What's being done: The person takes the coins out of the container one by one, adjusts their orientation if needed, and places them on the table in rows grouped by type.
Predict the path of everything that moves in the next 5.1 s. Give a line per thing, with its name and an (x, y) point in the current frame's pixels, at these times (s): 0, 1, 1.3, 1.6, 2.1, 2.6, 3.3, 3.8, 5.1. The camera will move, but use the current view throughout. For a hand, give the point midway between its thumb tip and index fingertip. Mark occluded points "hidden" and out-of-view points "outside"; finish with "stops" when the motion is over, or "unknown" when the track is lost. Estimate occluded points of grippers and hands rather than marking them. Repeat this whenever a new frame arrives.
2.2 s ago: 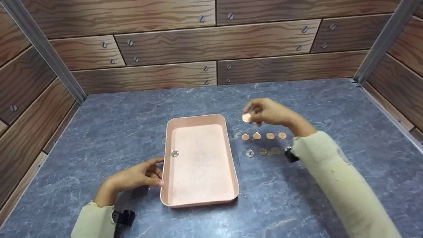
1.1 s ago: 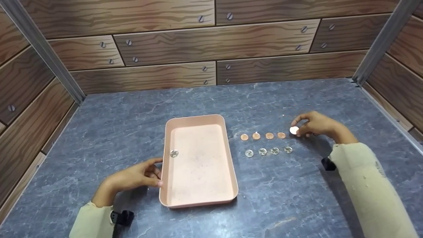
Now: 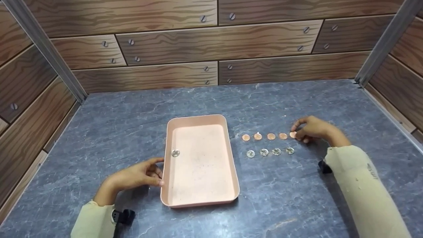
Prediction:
right hand: (296, 138) (297, 125) (275, 126) (249, 131) (209, 134) (189, 141) (184, 153) stops

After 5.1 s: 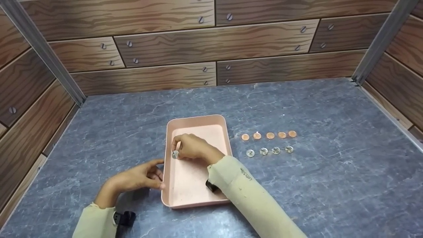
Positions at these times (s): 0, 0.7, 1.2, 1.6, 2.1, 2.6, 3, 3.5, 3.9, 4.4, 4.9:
silver coin: (175, 154) (175, 150) (184, 137) (198, 138) (223, 137) (260, 133) (283, 136) (297, 144) (300, 147) stops
right hand: (185, 157) (184, 153) (193, 141) (204, 141) (230, 140) (265, 136) (286, 139) (301, 146) (303, 148) stops

